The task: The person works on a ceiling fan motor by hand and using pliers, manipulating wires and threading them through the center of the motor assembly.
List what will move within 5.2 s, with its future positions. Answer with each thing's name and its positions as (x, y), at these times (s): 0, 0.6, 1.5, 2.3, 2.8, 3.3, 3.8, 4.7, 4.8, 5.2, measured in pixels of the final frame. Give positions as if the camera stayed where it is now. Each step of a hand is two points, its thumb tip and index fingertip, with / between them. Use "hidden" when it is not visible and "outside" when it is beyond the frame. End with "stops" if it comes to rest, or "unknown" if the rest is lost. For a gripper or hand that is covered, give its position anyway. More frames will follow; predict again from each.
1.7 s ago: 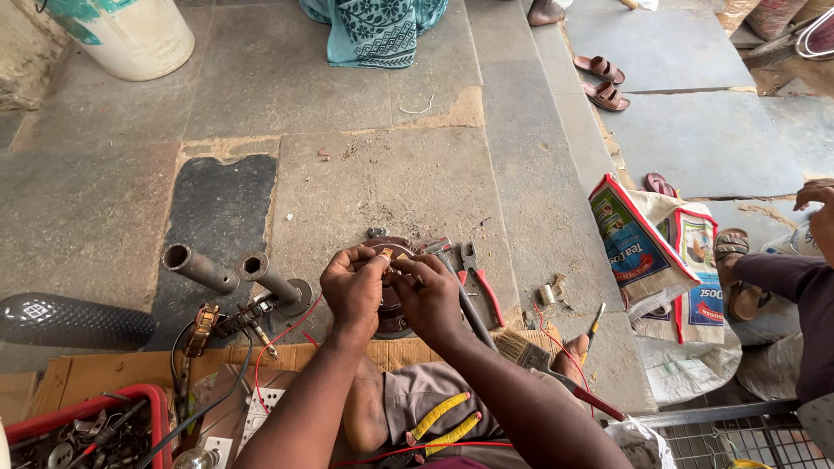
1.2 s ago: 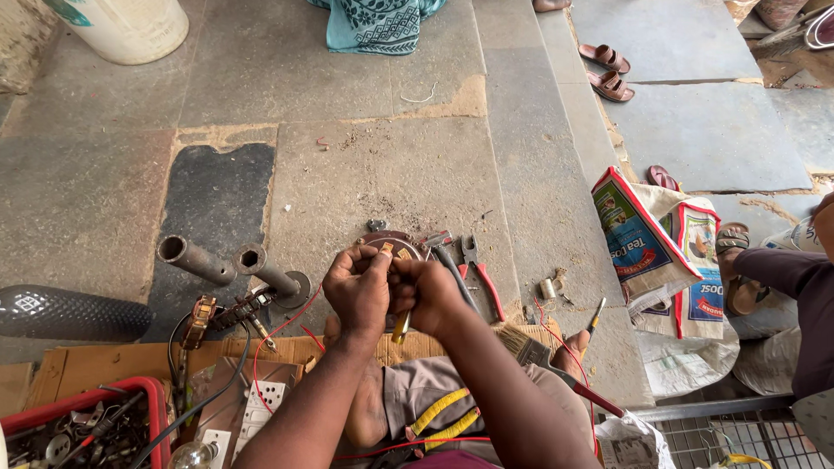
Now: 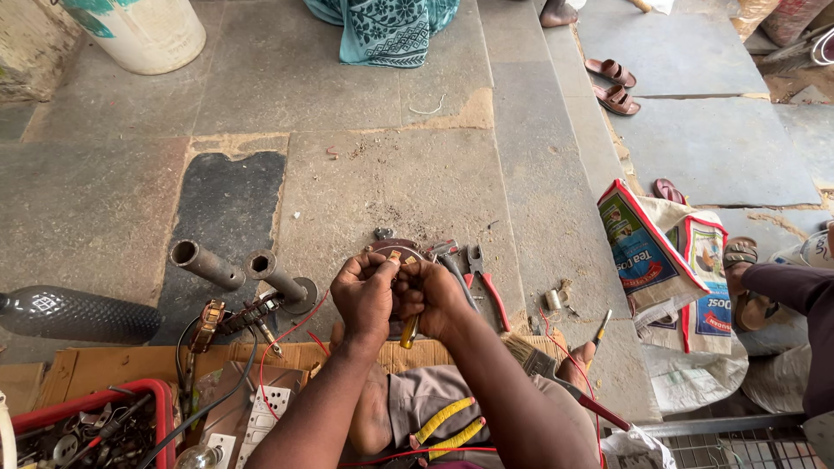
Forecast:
yellow-handled screwdriver: (409, 328) (418, 327) (431, 326) hidden hidden hidden (432, 326) (414, 275) (416, 275) (422, 274)
left hand: (391, 262)/(384, 263) (390, 262)/(384, 261) (388, 259)/(382, 259) (397, 264)/(397, 252) (394, 257)/(395, 253) (388, 251)/(398, 253) (403, 254)/(394, 261) (391, 257)/(384, 260) (394, 255)/(382, 258) (388, 252)/(389, 260)
right hand: (406, 265)/(405, 275) (401, 280)/(404, 270) (400, 283)/(403, 268) (411, 256)/(412, 271) (408, 254)/(405, 265) (403, 260)/(395, 248) (404, 279)/(398, 276) (391, 276)/(399, 282) (393, 276)/(399, 274) (396, 270)/(395, 281)

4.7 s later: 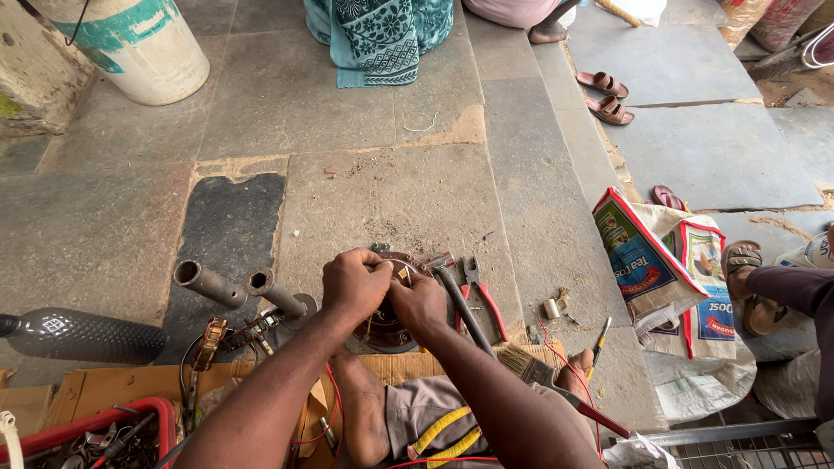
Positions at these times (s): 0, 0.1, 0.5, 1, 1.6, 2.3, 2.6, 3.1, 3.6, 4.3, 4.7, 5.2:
yellow-handled screwdriver: (410, 281) (412, 281) (418, 280) (412, 278) (416, 277) (425, 332) (424, 332) (424, 332) (429, 335) (436, 333) (437, 333) (442, 327)
thin motor lead wires: (395, 268) (396, 270) (388, 284) (397, 277) (391, 287) stops

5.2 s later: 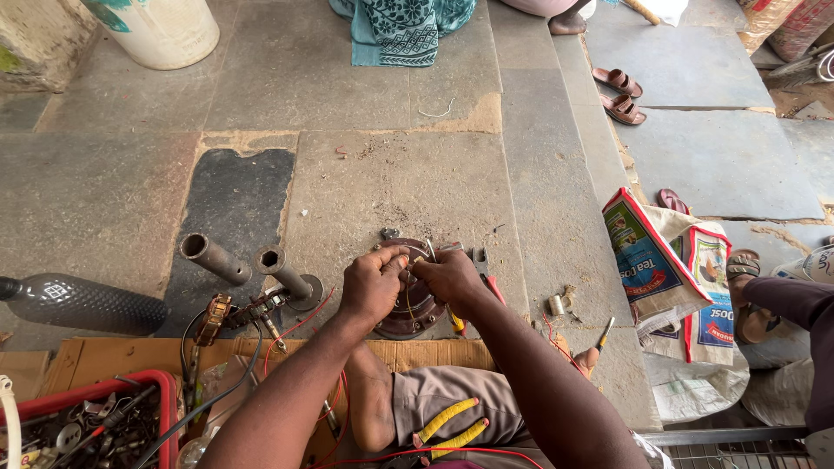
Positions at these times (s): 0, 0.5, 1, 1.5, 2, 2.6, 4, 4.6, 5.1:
yellow-handled screwdriver: (455, 318) (445, 315) (453, 316) (451, 308) (465, 313) (462, 310) (450, 318) (479, 318) (455, 319)
right hand: (413, 265)/(416, 278) (409, 275)/(411, 278) (415, 268)/(418, 274) (412, 270)/(420, 276) (419, 275)/(426, 282) (418, 275)/(420, 278) (413, 270)/(416, 276) (430, 280)/(444, 282) (411, 267)/(417, 273)

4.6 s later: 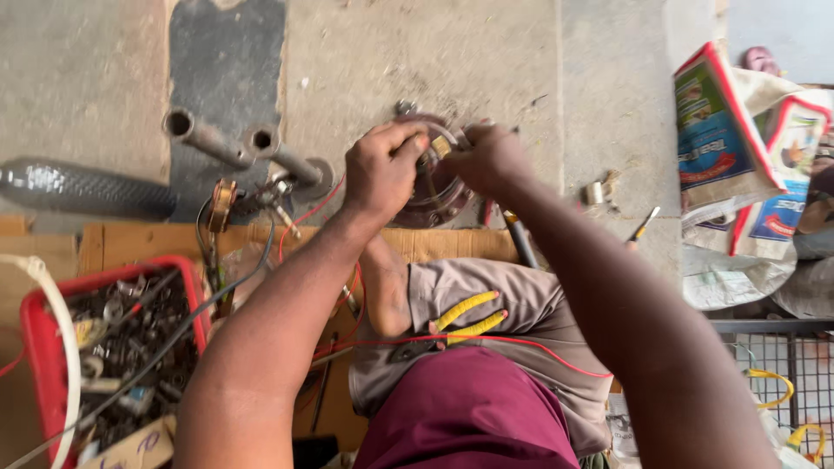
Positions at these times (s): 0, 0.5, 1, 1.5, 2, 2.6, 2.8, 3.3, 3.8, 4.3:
yellow-handled screwdriver: (506, 212) (476, 213) (496, 217) (477, 251) (446, 251) (498, 212) (489, 210) (475, 218) (491, 266) (492, 224)
thin motor lead wires: (431, 163) (421, 171) (424, 167) (417, 190) (411, 193) (417, 174) (413, 158) (427, 161) (435, 179) (432, 165)
left hand: (419, 140)/(421, 129) (419, 146)/(423, 132) (417, 137)/(420, 125) (418, 161)/(417, 160) (419, 152)/(406, 164) (416, 148)/(389, 144) (401, 126)/(396, 111) (428, 136)/(424, 123) (427, 129)/(423, 122) (424, 125)/(422, 118)
right hand: (448, 167)/(465, 169) (425, 151)/(432, 157) (457, 168)/(455, 174) (434, 199)/(432, 205) (413, 203)/(424, 200) (465, 171)/(473, 161) (468, 141)/(462, 135) (426, 156)/(425, 161) (453, 204)/(452, 209) (459, 168)/(473, 135)

